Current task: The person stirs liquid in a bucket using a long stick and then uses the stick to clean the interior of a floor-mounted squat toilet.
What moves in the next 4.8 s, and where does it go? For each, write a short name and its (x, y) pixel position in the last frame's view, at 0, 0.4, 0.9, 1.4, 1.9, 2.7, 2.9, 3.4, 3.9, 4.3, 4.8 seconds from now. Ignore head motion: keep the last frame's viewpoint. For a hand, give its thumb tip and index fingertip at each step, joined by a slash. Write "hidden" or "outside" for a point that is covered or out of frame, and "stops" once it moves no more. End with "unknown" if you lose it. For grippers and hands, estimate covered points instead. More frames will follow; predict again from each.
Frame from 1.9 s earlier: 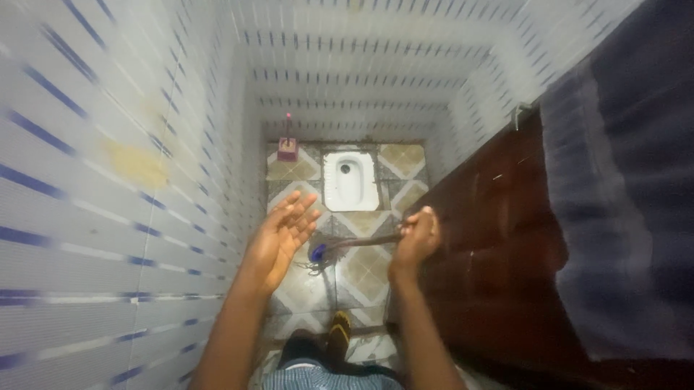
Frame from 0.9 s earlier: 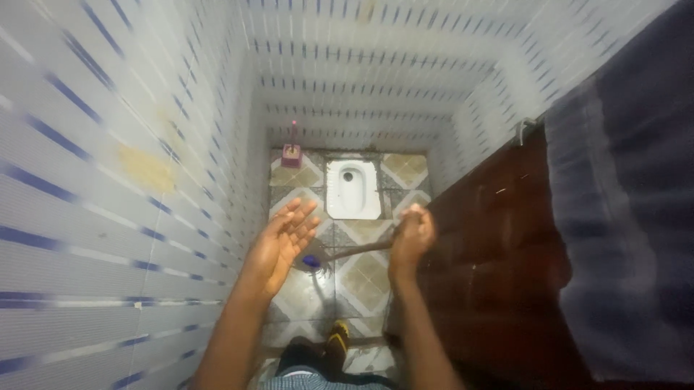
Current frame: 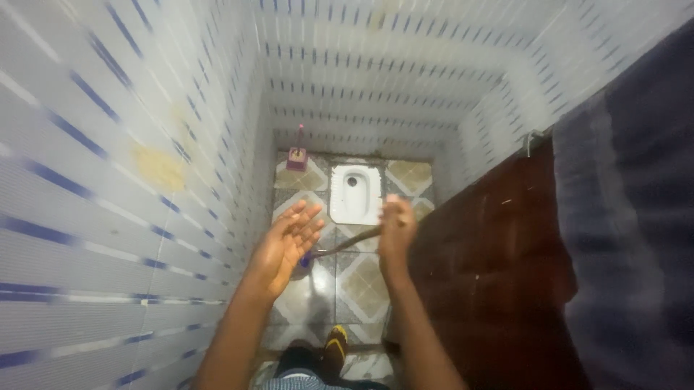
wooden-handled mop with blue head: (351, 241) (327, 245) (364, 208) (325, 216) (324, 229) (336, 262) (357, 273) (405, 289) (414, 290) (449, 259) (408, 258)
left hand: (290, 214)/(306, 203) (288, 213)/(300, 202) (289, 214)/(297, 200) (287, 219)/(294, 207) (289, 222)/(296, 209) (323, 216)/(332, 206) (336, 223)/(346, 212) (358, 245)/(366, 232) (343, 258)/(349, 245) (366, 257)/(375, 246) (354, 261)/(362, 243)
right hand: (387, 203)/(383, 209) (338, 223)/(342, 236) (436, 140)/(430, 167) (345, 185)/(342, 199) (344, 210)/(339, 225) (344, 252)/(349, 269) (372, 256)/(378, 273) (443, 277)/(436, 293) (449, 265)/(441, 285) (537, 209)/(543, 212) (429, 235)/(424, 251)

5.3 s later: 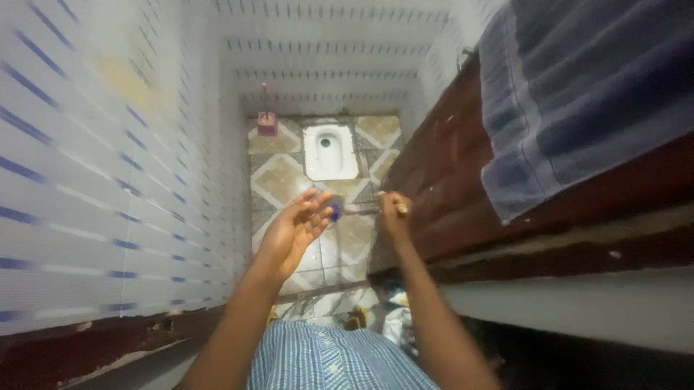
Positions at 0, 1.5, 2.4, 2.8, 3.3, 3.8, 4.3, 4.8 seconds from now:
wooden-handled mop with blue head: (361, 211) (364, 224) (339, 233) (291, 230) (298, 233) (305, 209) (305, 202) (320, 207)
left hand: (305, 204)/(315, 191) (335, 206)/(343, 197) (320, 220)/(333, 212) (286, 239)/(297, 226) (260, 229)/(274, 218) (249, 235)/(259, 219) (254, 231)/(267, 216) (254, 228)/(266, 214)
right hand: (382, 194)/(389, 211) (372, 228)/(374, 237) (327, 233)/(331, 231) (288, 242)/(287, 234) (302, 243)/(299, 239) (317, 208)/(316, 214) (323, 230)/(317, 226) (330, 223)/(330, 223)

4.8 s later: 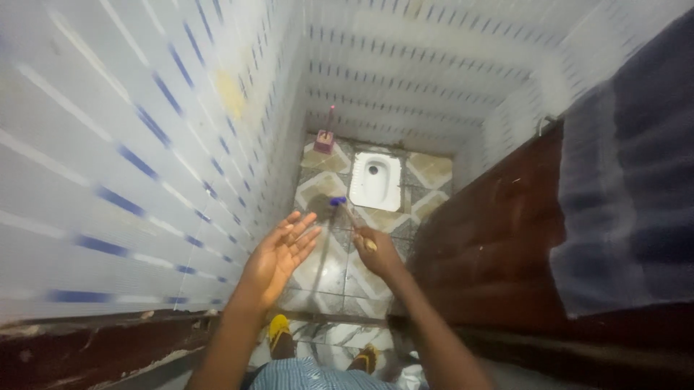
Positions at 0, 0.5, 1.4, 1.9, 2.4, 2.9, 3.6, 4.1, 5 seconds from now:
wooden-handled mop with blue head: (350, 220) (350, 211) (331, 215) (339, 214) (374, 243) (383, 242) (374, 237) (399, 224) (390, 227)
left hand: (286, 225)/(300, 214) (302, 234)/(315, 222) (296, 237)/(309, 228) (294, 234)/(307, 223) (305, 235)/(319, 225) (305, 237)/(321, 228) (296, 233)/(310, 221) (290, 232)/(305, 220) (287, 232)/(302, 220)
right hand: (356, 238)/(356, 238) (359, 245)/(356, 240) (343, 253)/(338, 247) (341, 239)/(342, 234) (365, 271)/(368, 264) (379, 261)/(381, 255) (385, 253)/(381, 250) (428, 218)/(423, 213) (397, 220)/(397, 229)

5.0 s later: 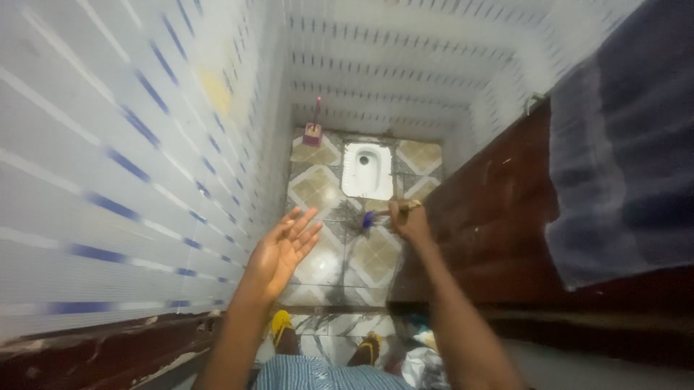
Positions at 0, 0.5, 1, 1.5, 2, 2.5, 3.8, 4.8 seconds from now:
wooden-handled mop with blue head: (387, 212) (333, 220) (339, 219) (385, 226) (393, 227) (352, 235) (390, 247) (392, 245)
left hand: (288, 221)/(301, 209) (284, 223)/(297, 209) (288, 221)/(300, 209) (320, 216)/(332, 206) (315, 217)/(327, 206) (294, 222)/(306, 211) (320, 219)/(333, 208) (317, 217)/(331, 207)
right hand: (393, 204)/(394, 213) (340, 212)/(338, 219) (349, 209)/(353, 220) (394, 218)/(398, 219) (395, 216)/(396, 222) (351, 224)/(355, 235) (404, 239)/(410, 237) (427, 210)/(421, 227)

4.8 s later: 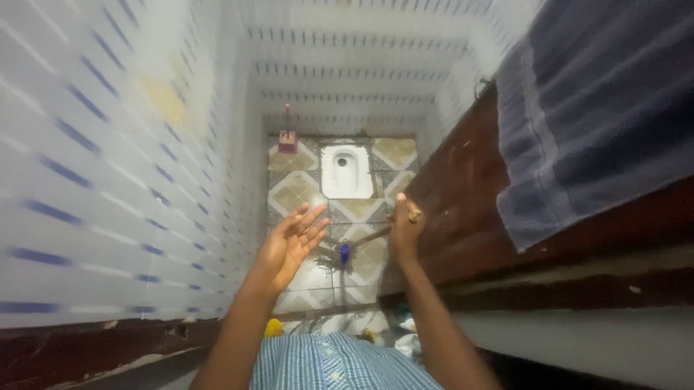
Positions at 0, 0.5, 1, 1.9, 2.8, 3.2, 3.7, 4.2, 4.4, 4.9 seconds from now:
wooden-handled mop with blue head: (372, 236) (324, 237) (313, 240) (377, 245) (372, 249) (368, 253) (377, 252) (381, 253) (369, 253) (362, 250)
left hand: (295, 216)/(309, 205) (250, 224)/(264, 211) (272, 221)/(284, 210) (318, 222)/(328, 214) (325, 225)/(335, 219) (324, 227)/(335, 219) (321, 226)/(330, 219) (313, 226)/(324, 219) (313, 227)/(324, 218) (306, 226)/(318, 219)
right hand: (401, 199)/(397, 215) (340, 201)/(341, 209) (321, 210)/(327, 223) (399, 217)/(402, 228) (391, 217)/(387, 220) (395, 217)/(392, 219) (419, 216)/(412, 229) (429, 215)/(422, 223) (382, 222)/(388, 237) (374, 219)/(369, 227)

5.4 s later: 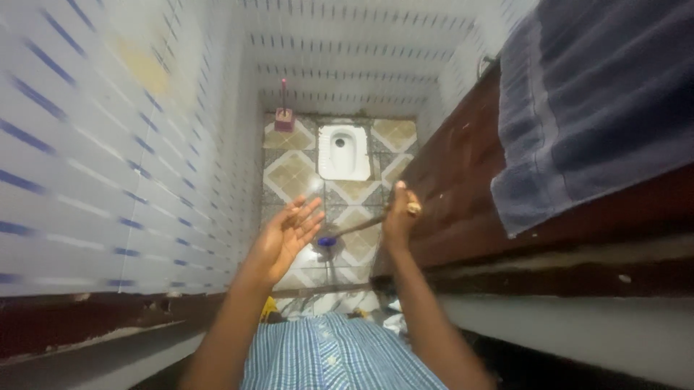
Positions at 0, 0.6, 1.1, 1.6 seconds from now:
wooden-handled mop with blue head: (361, 225) (309, 229) (303, 234) (357, 244)
left hand: (291, 205)/(306, 197) (270, 210)/(284, 200) (267, 213)/(280, 203) (312, 210)/(323, 203)
right hand: (401, 185)/(398, 203) (316, 196)/(319, 207) (306, 211)/(316, 216) (368, 223)/(378, 230)

